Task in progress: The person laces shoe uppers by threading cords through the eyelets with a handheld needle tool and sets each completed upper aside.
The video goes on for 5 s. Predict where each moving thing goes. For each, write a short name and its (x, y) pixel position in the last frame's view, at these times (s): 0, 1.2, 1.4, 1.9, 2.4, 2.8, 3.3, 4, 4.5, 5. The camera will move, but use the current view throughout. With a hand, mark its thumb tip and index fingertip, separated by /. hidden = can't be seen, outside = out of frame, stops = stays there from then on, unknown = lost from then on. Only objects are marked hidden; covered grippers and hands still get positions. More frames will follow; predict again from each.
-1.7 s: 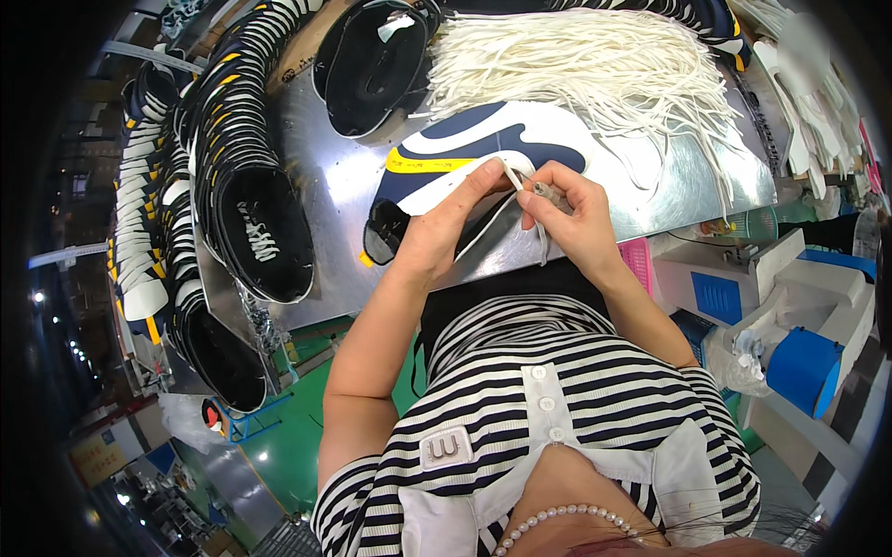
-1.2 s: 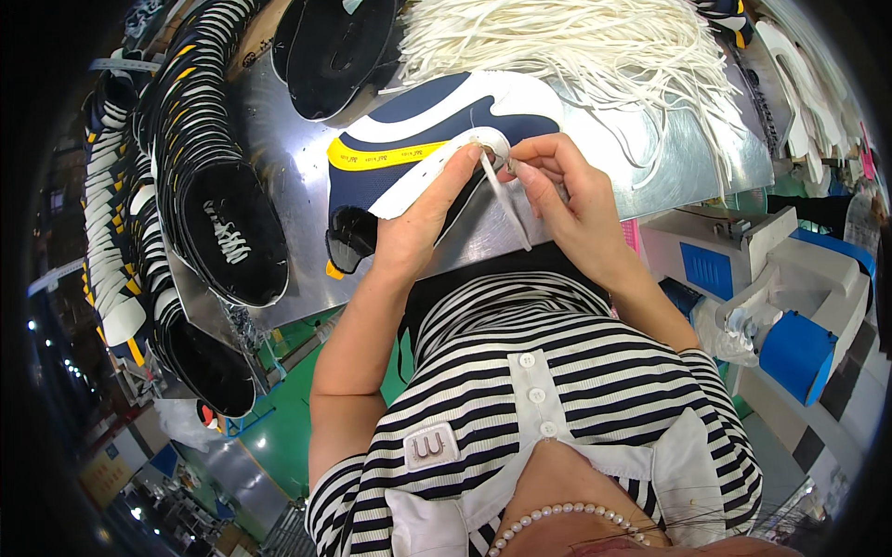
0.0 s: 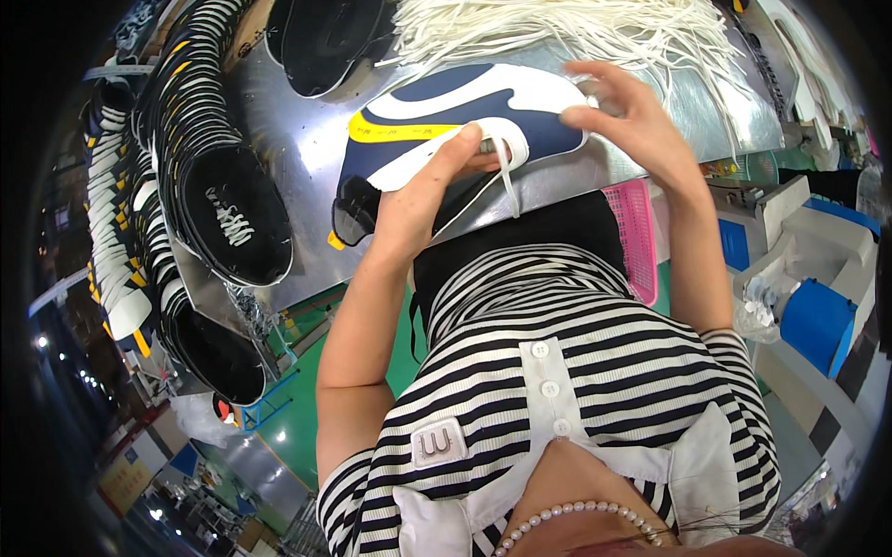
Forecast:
navy and white shoe upper: (467, 139) (455, 140) (456, 138) (460, 130) (467, 130) (445, 131) (434, 138) (461, 126) (513, 129) (507, 119)
white shoelace: (505, 167) (546, 159) (523, 135) (499, 114) (496, 105) (511, 164) (502, 185) (505, 166) (328, 131) (528, 125)
needle tool: (591, 95) (601, 160) (549, 96) (530, 124) (513, 139) (604, 145) (576, 103) (577, 100) (632, 104) (640, 112)
left hand: (464, 128)/(479, 134) (467, 166)/(457, 141) (473, 166)/(462, 137) (489, 123)/(473, 131) (493, 145)/(483, 132) (460, 165)/(471, 147) (489, 155)/(487, 163) (474, 129)/(472, 128) (160, 223)/(157, 227) (467, 110)/(464, 97)
right hand: (570, 109)/(574, 69) (563, 175)/(561, 173) (510, 99)/(513, 109) (531, 120)/(533, 122) (517, 138)/(524, 135) (582, 152)/(576, 133) (535, 122)/(551, 83) (547, 113)/(557, 99) (605, 104)/(609, 100) (601, 103)/(597, 93)

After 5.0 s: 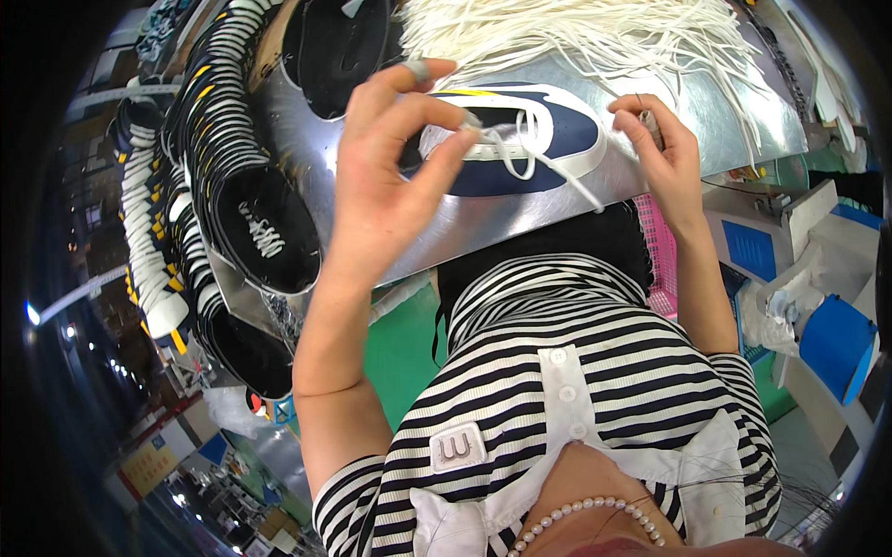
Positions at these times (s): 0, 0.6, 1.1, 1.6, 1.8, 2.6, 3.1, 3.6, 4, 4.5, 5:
navy and white shoe upper: (502, 142) (480, 150) (488, 142) (497, 143) (487, 135) (479, 158) (474, 154) (493, 151) (478, 152) (490, 156) (491, 180)
white shoelace: (523, 146) (539, 161) (543, 170) (545, 174) (544, 173) (363, 148) (532, 154) (521, 159) (499, 153) (516, 155) (532, 221)
needle tool: (648, 123) (557, 112) (558, 129) (534, 133) (534, 124) (534, 91) (559, 122) (542, 190) (515, 179) (539, 169) (531, 190)
left hand: (463, 135)/(459, 123) (494, 99)/(512, 127) (514, 132)/(505, 122) (516, 142)/(516, 146) (508, 134)/(513, 152) (162, 260)/(167, 213) (498, 188)/(487, 176) (504, 189)/(484, 177) (498, 190)/(482, 176) (508, 196)/(501, 175) (515, 234)/(507, 224)
right hand: (608, 115)/(605, 105) (530, 117)/(534, 89) (543, 136)/(551, 117) (542, 133)/(546, 130) (535, 124)/(541, 122) (534, 98)/(540, 92) (560, 133)/(554, 118) (538, 189)/(543, 184) (517, 174)/(526, 171) (538, 172)/(543, 159) (520, 201)/(509, 183)

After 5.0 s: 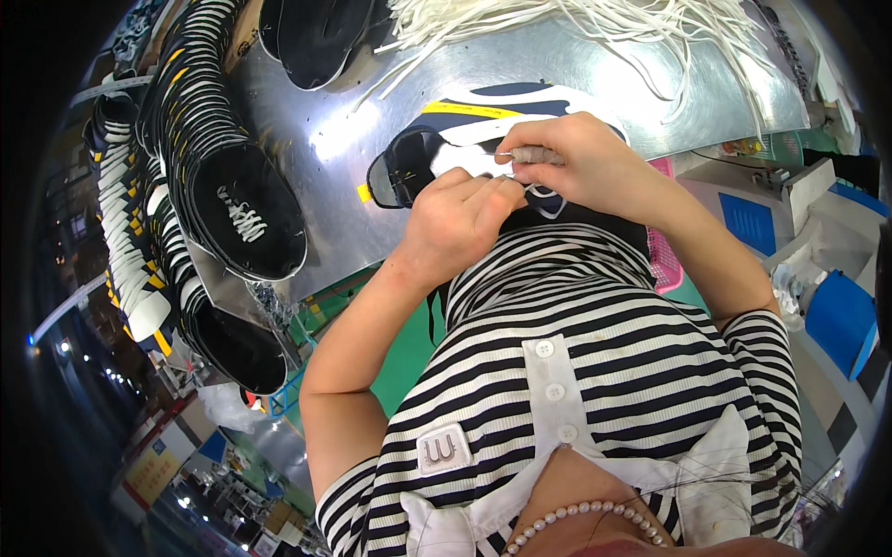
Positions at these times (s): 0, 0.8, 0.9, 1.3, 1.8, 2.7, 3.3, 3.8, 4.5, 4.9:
navy and white shoe upper: (491, 145) (474, 156) (474, 157) (478, 154) (485, 147) (472, 95) (498, 82) (472, 102) (466, 107) (474, 104)
white shoelace: (537, 188) (522, 158) (525, 159) (526, 166) (519, 141) (524, 110) (522, 105) (520, 95) stops
needle tool: (534, 155) (533, 107) (547, 118) (536, 141) (589, 118) (559, 255) (554, 144) (574, 108) (555, 82) (559, 137)
left hand: (517, 203)/(512, 191) (490, 145)/(454, 122) (486, 145)/(451, 120) (491, 148)/(454, 122) (468, 147)/(445, 115) (497, 126)/(483, 107) (510, 142)/(511, 116) (493, 139)/(491, 113) (516, 128)/(493, 118) (513, 131)/(486, 122)
right hand: (523, 168)/(509, 148) (510, 123)/(506, 108) (526, 124)/(523, 110) (523, 144)/(528, 122) (564, 130)/(564, 110) (573, 237)/(567, 228) (523, 149)/(527, 154) (550, 145)/(540, 129) (525, 87)/(534, 62) (554, 136)/(563, 133)

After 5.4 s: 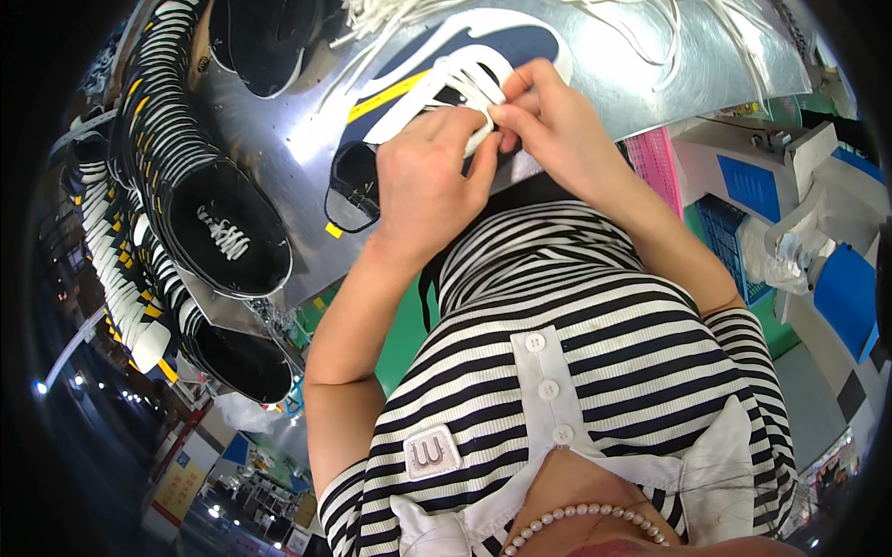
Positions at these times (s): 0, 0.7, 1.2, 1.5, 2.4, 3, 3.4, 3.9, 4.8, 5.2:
navy and white shoe upper: (446, 104) (412, 140) (441, 114) (420, 146) (410, 136) (432, 138) (421, 95) (412, 104) (422, 118) (424, 107)
white shoelace: (474, 86) (474, 147) (475, 136) (477, 129) (478, 130) (474, 138) (471, 101) (448, 101) (466, 90) (470, 81)
needle tool: (510, 111) (473, 111) (493, 85) (506, 69) (497, 98) (510, 76) (518, 63) (500, 92) (520, 101) (522, 119)
left hand: (491, 137)/(481, 125) (455, 161)/(459, 151) (484, 160)/(477, 137) (471, 125)/(404, 84) (460, 117)/(420, 90) (440, 120)/(411, 88) (422, 105)/(378, 71) (420, 89)/(413, 72) (449, 140)/(431, 121) (468, 128)/(434, 114)
right hand: (496, 109)/(511, 101) (482, 121)/(471, 98) unknown

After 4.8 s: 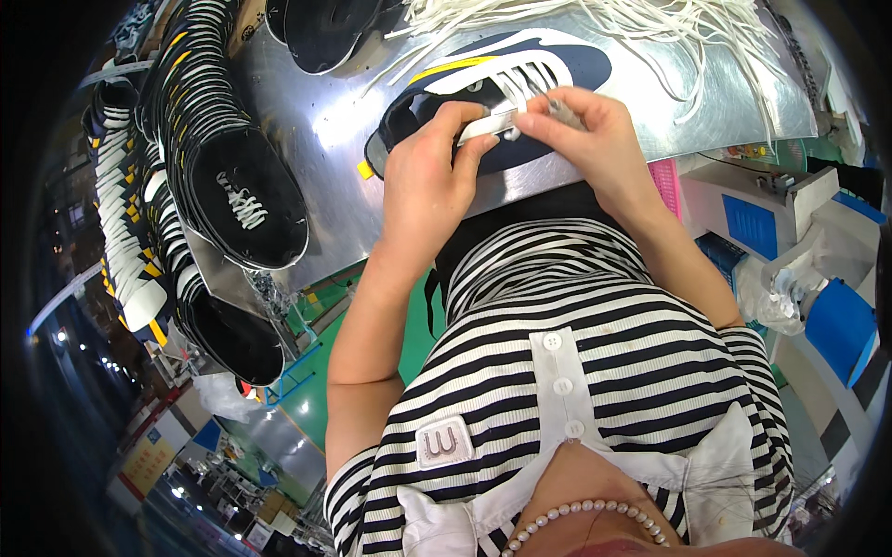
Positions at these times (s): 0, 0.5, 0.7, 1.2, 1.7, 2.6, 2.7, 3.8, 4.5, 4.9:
navy and white shoe upper: (488, 104) (488, 100) (493, 95) (495, 103) (496, 115) (262, 192) (265, 191) (245, 192) stops
white shoelace: (521, 91) (522, 88) (520, 84) (537, 94) (542, 106) hidden hidden (256, 204) stops
needle tool: (560, 111) (560, 128) (549, 130) (590, 58) (588, 47) hidden hidden (586, 42) (491, 67) (494, 58)
navy and white shoe upper: (323, 25) (323, 25) (323, 25) (323, 25) (323, 25) (323, 25) (323, 25) (323, 25) (391, 117) (412, 131)
white shoelace: hidden hidden hidden hidden hidden hidden hidden (574, 148) (498, 125) (507, 122)
left hand: (491, 137)/(476, 117) (509, 130)/(477, 112) (509, 126)/(480, 105) (513, 141)/(505, 116) (463, 206)/(442, 186) (243, 124)/(245, 146) (276, 128)/(244, 142) (486, 157)/(503, 156) (389, 67)/(402, 119) (436, 97)/(442, 88)
right hand: (517, 120)/(517, 120) (544, 130)/(556, 119) (541, 134)/(553, 134) (568, 67)/(569, 61) (572, 56)/(572, 43) (412, 73)/(411, 63) (416, 73)/(419, 66) (537, 44)/(531, 52) (462, 75)/(464, 79) (468, 62)/(471, 63)

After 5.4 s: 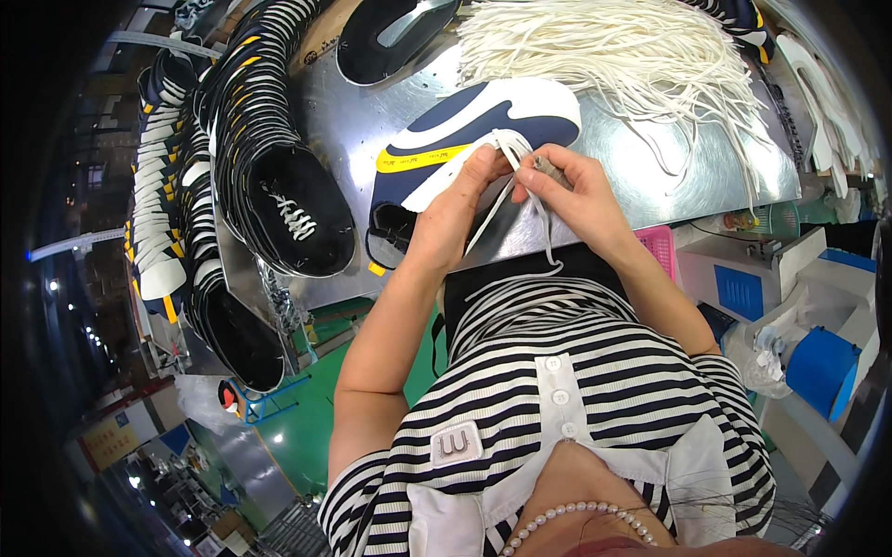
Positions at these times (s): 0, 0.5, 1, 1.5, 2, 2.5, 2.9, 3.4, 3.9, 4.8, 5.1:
needle tool: (548, 168) (546, 164) (536, 156) (600, 127) (586, 158) (612, 281) (574, 150) (557, 124) (561, 186) (610, 134) (608, 132)
navy and white shoe upper: (467, 160) (467, 168) (454, 190) (486, 166) (472, 144) (397, 98) (474, 171) (478, 177) (482, 175) (494, 159) (498, 166)
white shoelace: (519, 174) (513, 190) (521, 193) (520, 201) (523, 175) (529, 156) (544, 174) (530, 135) (534, 143) (556, 216) (549, 216)
left hand: (478, 144)/(511, 149) (495, 159)/(503, 161) (508, 171)/(507, 152) (483, 145)/(500, 163) (504, 174)/(494, 158) (433, 98)/(421, 80) (502, 197)/(491, 176) (523, 170)/(505, 171) (520, 163)/(501, 167) (519, 203)/(520, 185) (536, 181)/(521, 190)
right hand: (522, 171)/(518, 178) (528, 174)/(532, 158) (528, 165)/(535, 154) (572, 138)/(576, 101) (566, 147)/(565, 147) (600, 294)/(601, 285) (545, 166)/(542, 150) (538, 128)/(537, 116) (551, 186)/(558, 185) (580, 144)/(590, 121) (564, 145)/(576, 115)

